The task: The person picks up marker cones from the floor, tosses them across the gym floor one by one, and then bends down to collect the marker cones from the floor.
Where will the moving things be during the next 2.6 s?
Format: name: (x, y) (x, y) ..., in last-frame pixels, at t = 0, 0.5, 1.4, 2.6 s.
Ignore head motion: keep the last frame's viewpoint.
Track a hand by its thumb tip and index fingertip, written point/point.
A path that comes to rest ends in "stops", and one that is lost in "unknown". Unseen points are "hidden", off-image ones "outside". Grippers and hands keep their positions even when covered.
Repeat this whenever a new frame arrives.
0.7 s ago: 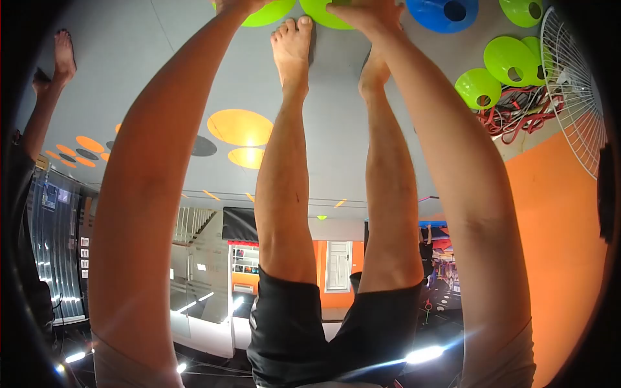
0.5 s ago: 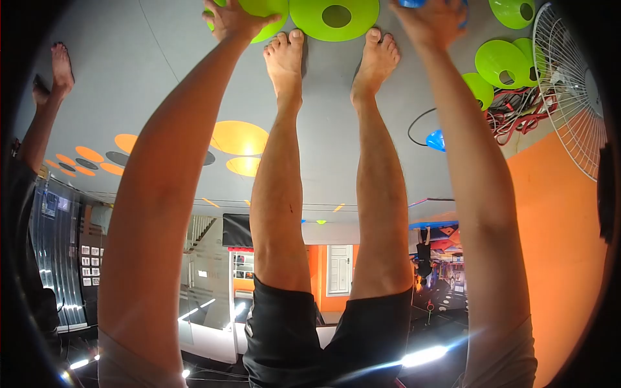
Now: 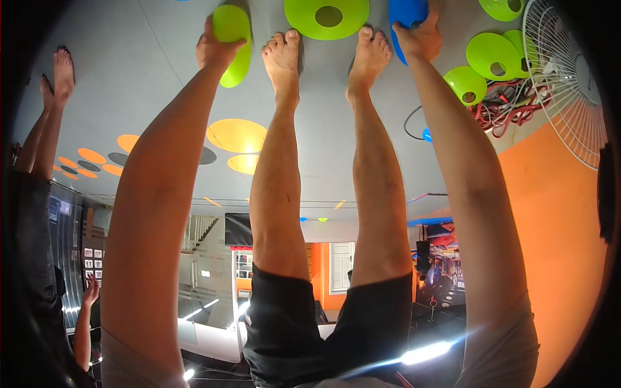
lime green disc cone: (233, 44) (185, 240) (351, 360) (367, 337)
blue disc cone: (407, 21) (524, 218) outside (315, 339)
left hand: (245, 39)/(212, 19) (187, 232)/(164, 223) (347, 359)/(347, 350) (365, 336)/(374, 335)
right hand: (395, 24)/(431, 7) (498, 180)/(583, 121) outside (314, 336)/(306, 336)

